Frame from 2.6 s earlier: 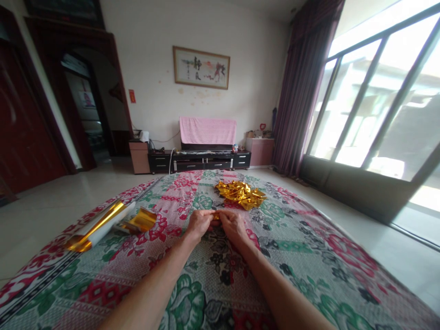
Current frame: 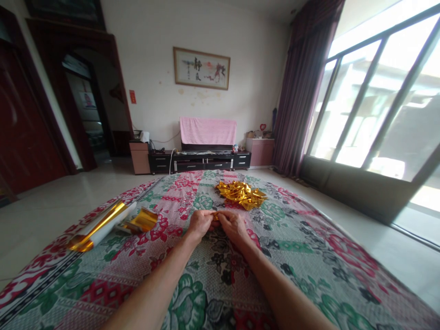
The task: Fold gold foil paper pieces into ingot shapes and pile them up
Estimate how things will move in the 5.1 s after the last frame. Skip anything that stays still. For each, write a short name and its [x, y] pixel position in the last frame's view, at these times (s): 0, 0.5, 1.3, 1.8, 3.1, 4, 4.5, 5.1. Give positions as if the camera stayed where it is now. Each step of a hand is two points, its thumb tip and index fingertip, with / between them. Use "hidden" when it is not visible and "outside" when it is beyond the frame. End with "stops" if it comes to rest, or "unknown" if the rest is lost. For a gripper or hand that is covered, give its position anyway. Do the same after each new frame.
right hand: [222, 214]/[215, 219] [222, 214]/[216, 219] [222, 215]/[214, 215] [222, 215]/[215, 215] [222, 216]/[218, 210] [221, 214]/[215, 216] stops

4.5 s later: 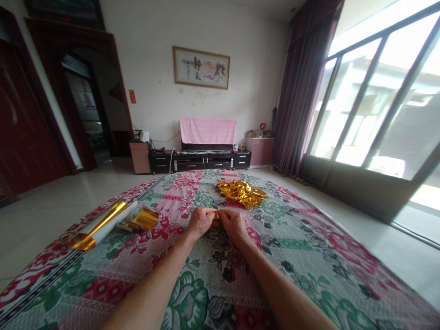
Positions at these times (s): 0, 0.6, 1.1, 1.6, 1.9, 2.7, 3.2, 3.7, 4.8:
right hand: [222, 212]/[217, 219] [221, 213]/[216, 218] [221, 214]/[215, 216] [221, 214]/[216, 220] [221, 214]/[216, 220] [227, 212]/[221, 208] [222, 212]/[217, 211] [222, 213]/[216, 213] [222, 214]/[217, 219]

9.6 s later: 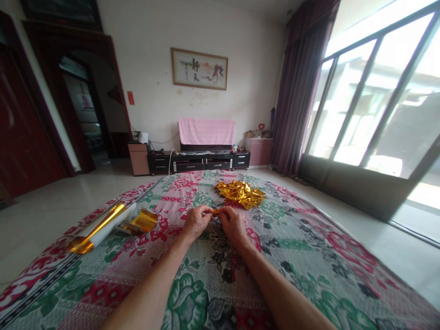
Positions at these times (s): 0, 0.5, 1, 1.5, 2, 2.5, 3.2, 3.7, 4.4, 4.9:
left hand: [211, 214]/[214, 212] [213, 216]/[214, 214] [210, 215]/[213, 214] [212, 210]/[212, 203] [208, 211]/[212, 202] [215, 214]/[220, 202] [214, 212]/[218, 209] stops

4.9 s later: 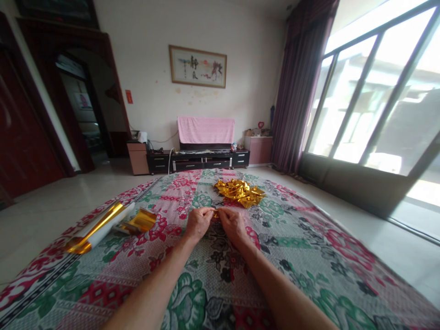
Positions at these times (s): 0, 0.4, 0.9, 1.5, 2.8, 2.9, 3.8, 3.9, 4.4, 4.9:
right hand: [221, 211]/[216, 217] [220, 212]/[216, 218] [221, 211]/[217, 219] [220, 212]/[214, 213] [221, 213]/[217, 219] [221, 213]/[217, 219] [225, 213]/[219, 208] [225, 215]/[220, 207] [223, 214]/[217, 212] [227, 215]/[220, 212]

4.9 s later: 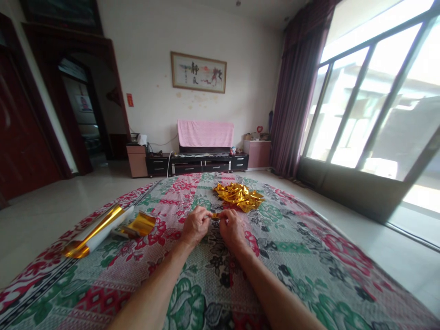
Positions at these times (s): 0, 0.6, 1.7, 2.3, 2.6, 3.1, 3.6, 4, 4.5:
folded gold foil ingot: [214, 216] [233, 209] [235, 207] [232, 206] hidden hidden hidden hidden hidden
white-backed gold foil sheet: [142, 225] [142, 225] [142, 225] [142, 225] [142, 225] [142, 225] [147, 225] [150, 225] [155, 226]
left hand: [208, 217]/[213, 217] [224, 209]/[228, 210] [229, 206]/[231, 205] [218, 211]/[223, 211] [202, 218]/[206, 221] [174, 214]/[178, 209] [142, 217]/[146, 215] stops
right hand: [226, 219]/[220, 216] [247, 216]/[240, 211] [245, 216]/[238, 213] [237, 219]/[230, 219] [223, 229]/[216, 225] [217, 229]/[211, 229] [160, 225]/[159, 216] [153, 221]/[157, 224] [166, 224]/[161, 230]

